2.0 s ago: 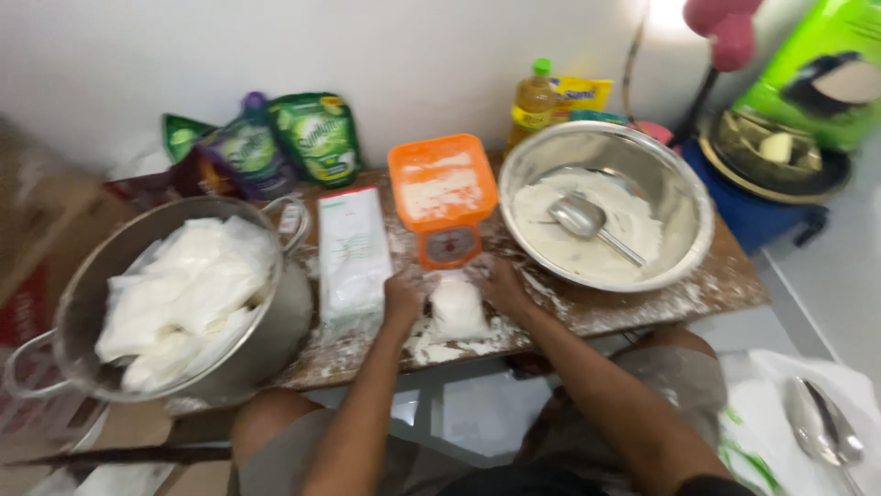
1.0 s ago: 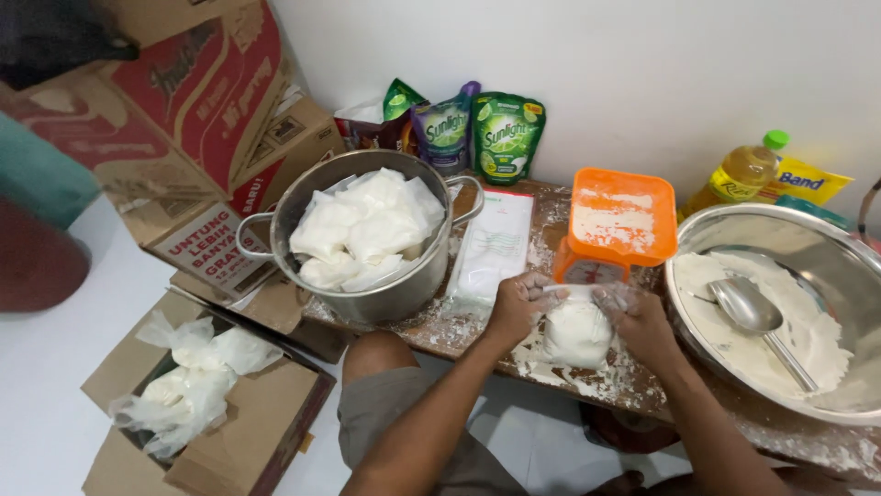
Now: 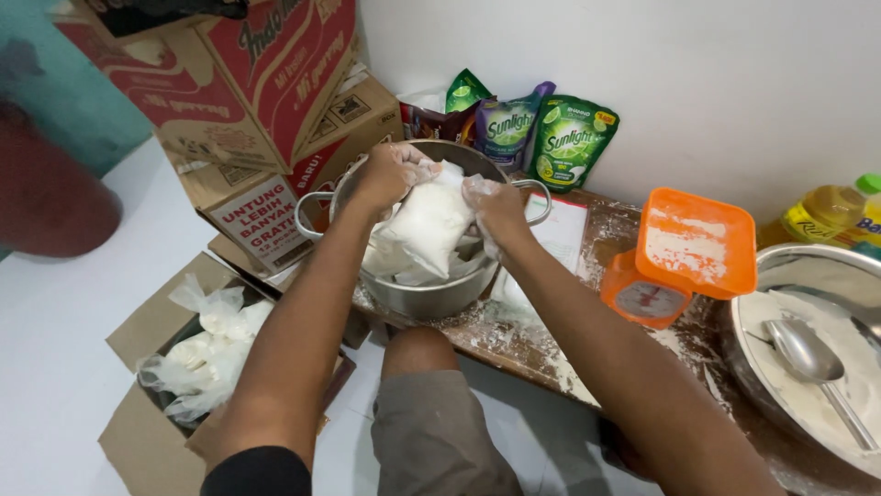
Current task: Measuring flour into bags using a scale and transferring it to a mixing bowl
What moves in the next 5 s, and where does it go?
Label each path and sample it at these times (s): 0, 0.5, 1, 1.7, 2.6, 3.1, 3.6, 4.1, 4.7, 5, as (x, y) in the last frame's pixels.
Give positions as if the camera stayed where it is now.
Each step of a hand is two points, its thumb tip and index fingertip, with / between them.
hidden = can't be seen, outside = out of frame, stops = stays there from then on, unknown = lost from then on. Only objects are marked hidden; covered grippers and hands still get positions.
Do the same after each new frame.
small plastic bag of flour: (431, 223) (461, 250) (459, 242) (460, 241) hidden hidden hidden hidden hidden hidden
left hand: (430, 170)/(428, 165) (475, 216)/(480, 211) (479, 270)/(492, 229) (467, 276)/(491, 252) (489, 266)/(501, 247) (563, 352)/(582, 346) unknown
right hand: (457, 182)/(463, 183) (482, 237)/(491, 227) (491, 236)/(496, 227) (492, 237)/(494, 235) (595, 348)/(599, 348) (663, 402)/(663, 416) outside outside outside outside

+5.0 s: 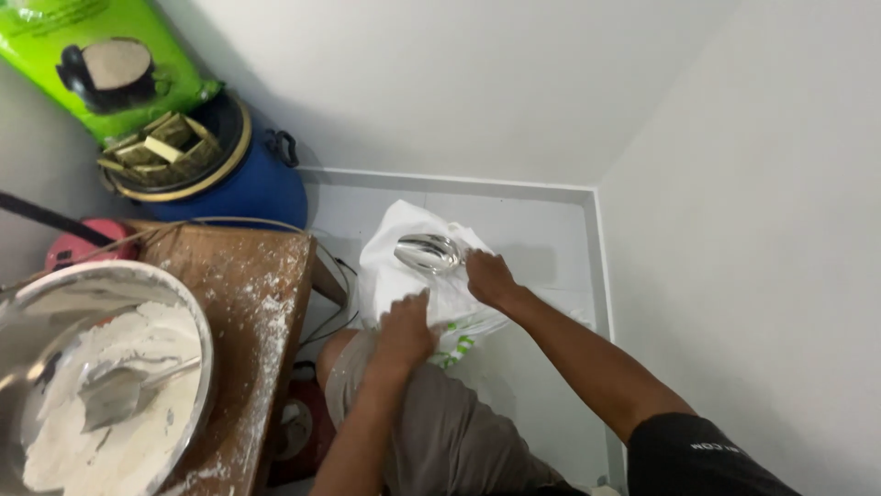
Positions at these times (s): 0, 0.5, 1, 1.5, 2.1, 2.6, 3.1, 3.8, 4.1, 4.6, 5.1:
large shiny metal scoop: (434, 254) (512, 237) (465, 227) (442, 226) (504, 157) (422, 204) (444, 295) (409, 231) (415, 180) (416, 188) (490, 180)
large white flour sack: (429, 282) (431, 281) (413, 297) (417, 291) (418, 285) (425, 288) (426, 288) (419, 288) (425, 288) (430, 288) (436, 285)
left hand: (439, 330)/(425, 291) (404, 321)/(403, 318) (356, 333)/(355, 348) (348, 334)/(333, 326) (355, 322)/(339, 324) (357, 303)/(348, 292) (326, 291)/(324, 294) (383, 312)/(325, 290) (344, 291)/(329, 299) (343, 287)/(350, 297) (357, 291)/(360, 309)
right hand: (475, 276)/(468, 260) (501, 269)/(522, 281) (425, 267)/(440, 275) (416, 273)/(423, 277) (493, 212)/(501, 217) (419, 255)/(432, 256) (480, 311)/(496, 320) (440, 246)/(442, 238) (416, 223)/(417, 214) (428, 216)/(438, 217) (480, 239)/(519, 260)

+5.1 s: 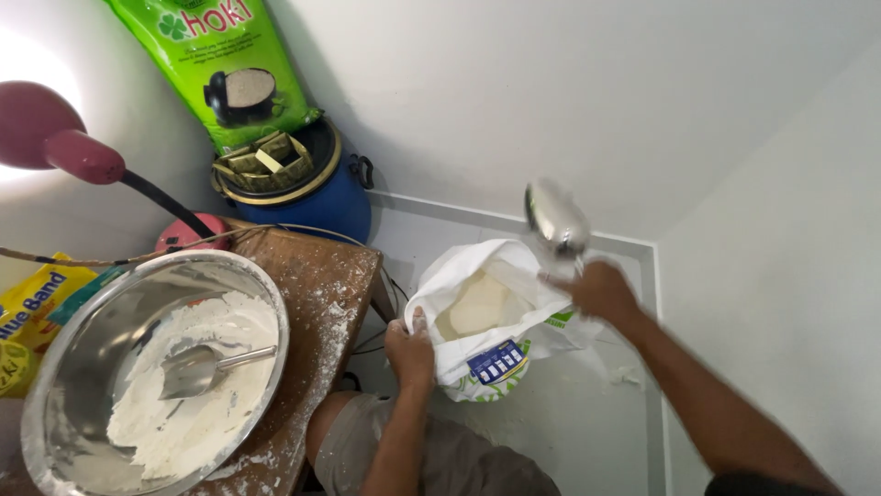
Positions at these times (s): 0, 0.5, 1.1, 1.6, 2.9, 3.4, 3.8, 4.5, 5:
large shiny metal scoop: (557, 223) (594, 311) (652, 285) (464, 246) (539, 225) (531, 193) (436, 216) (377, 245) (113, 450)
large white flour sack: (491, 317) (484, 318) (493, 322) (484, 326) (479, 312) (485, 313) (474, 318) (467, 303) (467, 303)
left hand: (417, 310)/(417, 328) (404, 311)/(416, 314) (386, 315)/(391, 322) (441, 331)/(400, 343) (479, 375)/(486, 367) (479, 326)/(474, 329) (516, 385)/(498, 388) (395, 347)/(404, 358) (192, 451)/(180, 430)
right hand: (542, 277)/(578, 304) (561, 330)/(558, 331) (608, 314)/(623, 327) (475, 288)/(490, 279) (534, 275)/(549, 282) (516, 235)/(523, 251) (431, 250)/(437, 253) (398, 304)/(414, 321) (236, 488)/(215, 478)

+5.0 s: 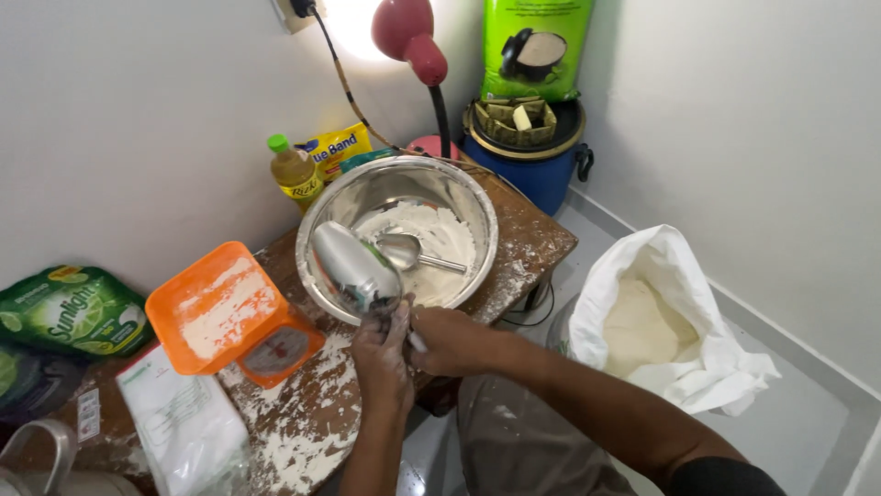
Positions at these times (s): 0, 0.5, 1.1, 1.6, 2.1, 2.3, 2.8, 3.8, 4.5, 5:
large shiny metal scoop: (361, 276) (336, 335) (343, 302) (347, 309) (358, 317) (359, 315) (365, 316) (641, 280) (718, 349) (635, 330)
small flour-dusted metal scoop: (406, 254) (397, 253) (404, 213) (522, 189) (510, 222) (514, 226) (504, 240) stops
left hand: (407, 308)/(398, 289) (384, 367)/(379, 355) (379, 350)/(370, 331) (384, 353)/(382, 343) (392, 359)/(395, 357) (395, 358)/(398, 356) (398, 359)/(398, 350) (656, 344)/(643, 310) (594, 325)/(584, 339) (589, 319)/(578, 340)
right hand: (415, 354)/(403, 338) (433, 267)/(424, 263) (438, 217)/(437, 226) (536, 230)/(544, 208) (540, 243)/(529, 214) (542, 250)/(534, 217) (521, 268)/(521, 238) (649, 332)/(648, 322) (725, 339)/(735, 350) (642, 343)/(648, 352)

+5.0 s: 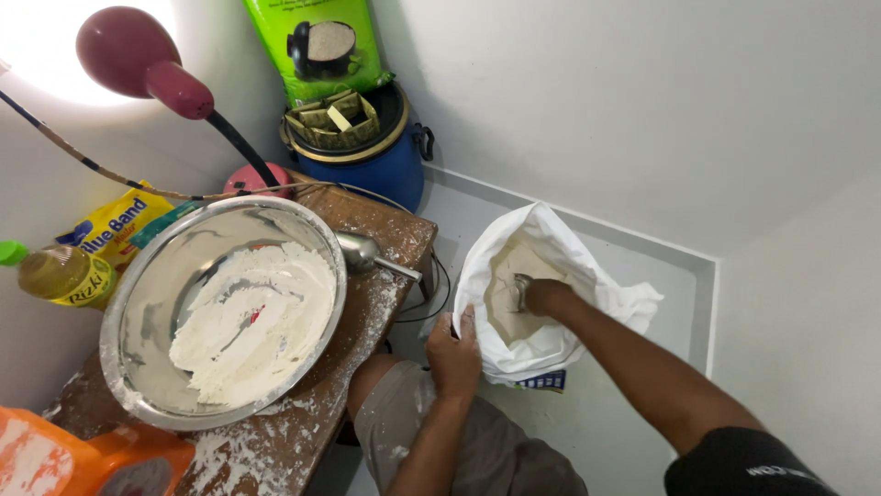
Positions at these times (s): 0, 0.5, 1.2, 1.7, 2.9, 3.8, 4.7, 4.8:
large shiny metal scoop: (519, 291) (496, 291) (528, 294) (531, 287) (257, 280) (568, 280) (533, 290) (527, 284)
left hand: (466, 309)/(464, 332) (458, 312)/(458, 336) (455, 306)/(456, 331) (448, 303)/(451, 327) (449, 306)/(450, 316) (460, 306)/(456, 321) (502, 289)/(503, 285) (519, 297)/(514, 297)
right hand: (529, 301)/(537, 306) (505, 301)/(509, 303) (564, 305)/(575, 320) (566, 299)/(577, 316) (277, 286)/(261, 265) (598, 288)/(602, 269) (539, 299)/(547, 307) (527, 301)/(536, 298)

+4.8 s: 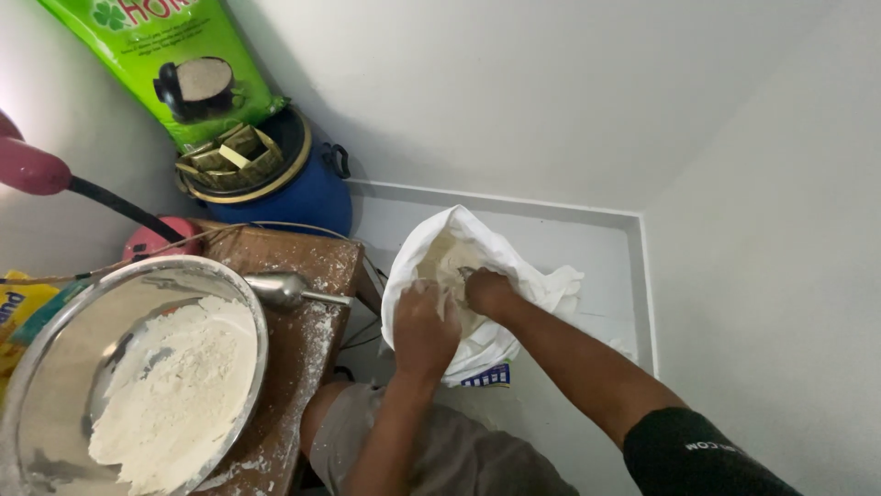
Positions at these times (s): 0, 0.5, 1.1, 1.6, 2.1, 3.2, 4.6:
large shiny metal scoop: (465, 277) (452, 278) (436, 279) (445, 290) (440, 284) (134, 371) (491, 286)
large white flour sack: (468, 296) (471, 300) (457, 300) (451, 302) (449, 305) (446, 295) (462, 305)
left hand: (449, 295)/(445, 297) (408, 309)/(397, 297) (359, 303)/(355, 300) (350, 307)/(342, 306) (350, 308)/(343, 309) (308, 311)/(309, 315) (372, 310)/(366, 308)
right hand: (468, 294)/(477, 288) (452, 286)/(459, 266) (463, 280)/(467, 289) (480, 295)/(488, 293) (477, 280)/(474, 283) (165, 370)/(163, 360) (508, 279)/(516, 283)

